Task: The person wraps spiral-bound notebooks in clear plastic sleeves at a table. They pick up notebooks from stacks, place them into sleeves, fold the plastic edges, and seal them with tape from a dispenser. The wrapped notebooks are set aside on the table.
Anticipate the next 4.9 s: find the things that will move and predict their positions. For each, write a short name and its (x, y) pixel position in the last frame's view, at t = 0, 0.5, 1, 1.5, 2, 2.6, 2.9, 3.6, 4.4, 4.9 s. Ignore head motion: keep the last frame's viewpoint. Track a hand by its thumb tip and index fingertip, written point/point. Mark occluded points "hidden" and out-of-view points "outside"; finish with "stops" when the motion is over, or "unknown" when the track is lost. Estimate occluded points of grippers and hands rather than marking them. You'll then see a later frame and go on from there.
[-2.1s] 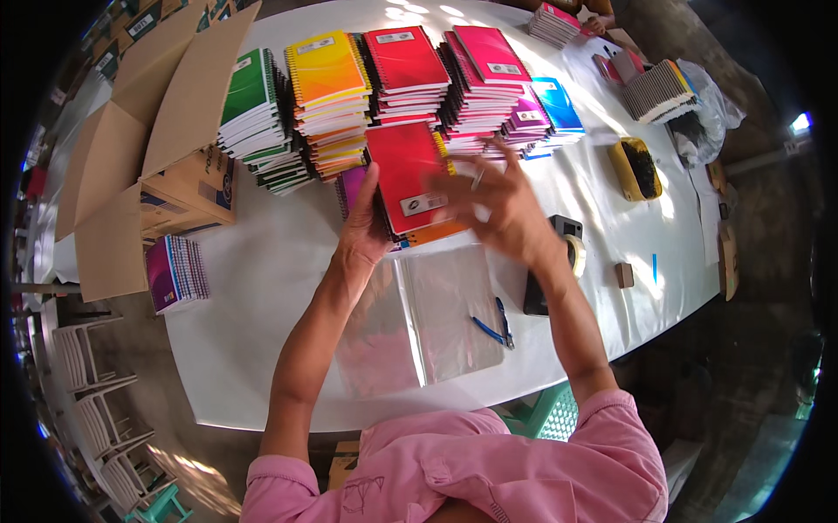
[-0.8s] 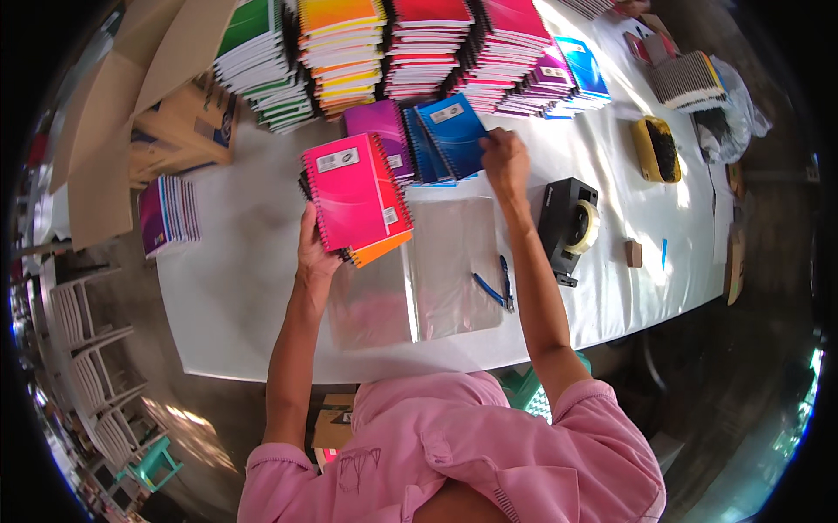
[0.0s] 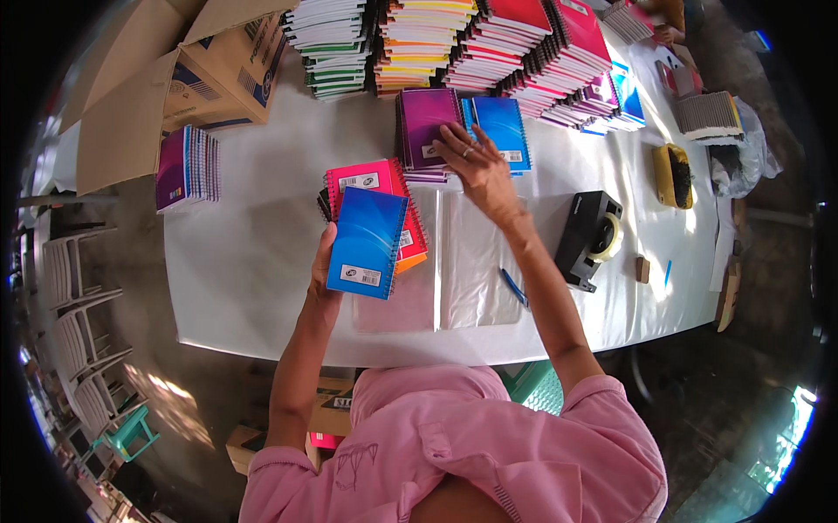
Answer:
stack of spiral notebooks: (373, 229) (452, 230) (474, 236) (480, 259) (452, 283) (439, 265) (437, 265) (436, 262) stops
pink spiral notebook: (364, 180) (468, 155) (519, 172) (512, 198) hidden hidden hidden hidden hidden hidden
blue spiral notebook: (367, 242) (398, 263) (418, 285) (417, 287) hidden hidden hidden hidden hidden hidden
purple spiral notebook: (431, 128) (461, 227) (480, 240) (457, 234) hidden hidden hidden hidden hidden hidden
bright blue spiral notebook: (626, 92) (626, 92) (617, 86) (489, 264) hidden hidden hidden hidden (437, 250) (436, 256)
left hand: (327, 216)/(370, 208) (388, 197)/(441, 199) (430, 221)/(467, 219) (435, 239)/(463, 233) (442, 319)/(429, 227) (431, 296)/(415, 217) (431, 296)/(418, 229) (406, 280)/(404, 235) (424, 253)/(419, 241) (425, 260)/(424, 258)
right hand: (453, 164)/(440, 140) (517, 180)/(486, 182) (628, 95)/(643, 104) (526, 210)/(529, 151) (449, 317)/(473, 253) (429, 297)/(464, 232) (430, 296)/(460, 237) (439, 293)/(462, 244) (446, 262)/(452, 251) (445, 263)/(460, 259)

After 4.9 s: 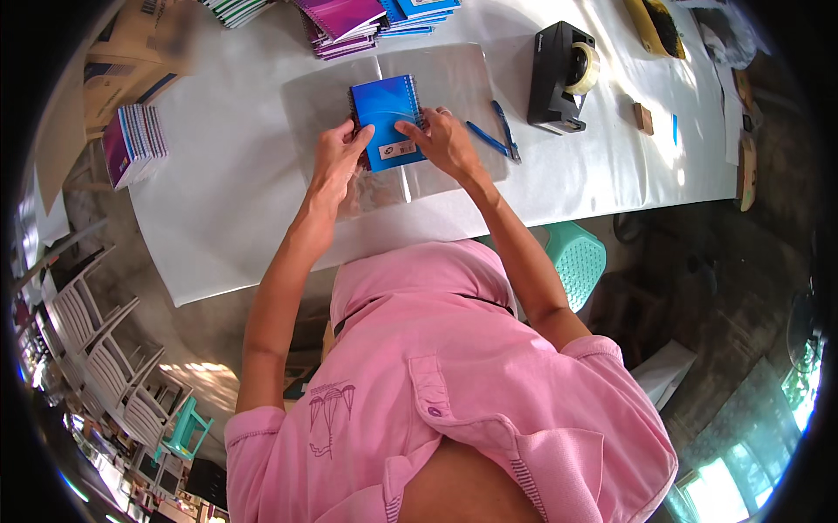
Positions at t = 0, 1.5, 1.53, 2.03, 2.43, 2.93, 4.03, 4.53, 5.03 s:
left hand: (373, 127)/(375, 127) (383, 135)/(370, 121) (383, 135)/(370, 121) (383, 136)/(369, 121) (382, 134)/(362, 113) (387, 128)/(363, 114) (310, 128)/(300, 107) (326, 151)/(310, 129) (339, 199)/(304, 167)
right hand: (398, 126)/(419, 122) (494, 136)/(506, 137) (492, 135)/(505, 136) (497, 136)/(505, 135) (503, 135)/(506, 135) (388, 178)/(387, 169) (401, 144)/(388, 123) (402, 141)/(389, 122) (386, 148)/(384, 136)

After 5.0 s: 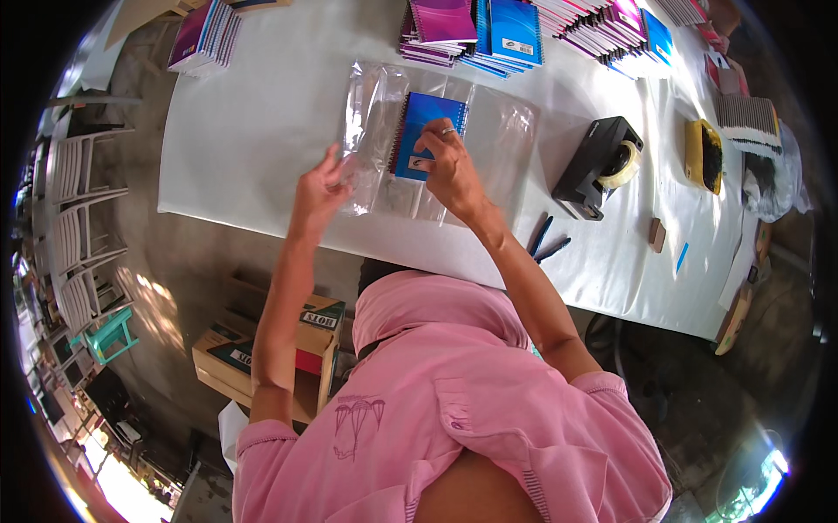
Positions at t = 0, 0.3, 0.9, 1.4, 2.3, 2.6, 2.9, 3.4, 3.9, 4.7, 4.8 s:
left hand: (353, 185)/(337, 141) (397, 208)/(406, 170) (417, 138)/(408, 139) (410, 129)/(409, 145) (403, 141)/(408, 135) (398, 143)/(405, 133) (398, 145)/(407, 145) (385, 128)/(386, 104) (410, 127)/(405, 94) (411, 121)/(403, 95) (411, 121)/(405, 87)
right hand: (417, 159)/(421, 148) (407, 153)/(418, 151) (407, 158)/(414, 158) (404, 168)/(412, 161) (397, 167)/(416, 168) (400, 163)/(415, 161) (404, 164)/(416, 164) (415, 164)/(420, 168) (431, 164)/(432, 156) (417, 160)/(419, 157) (423, 156)/(421, 150)

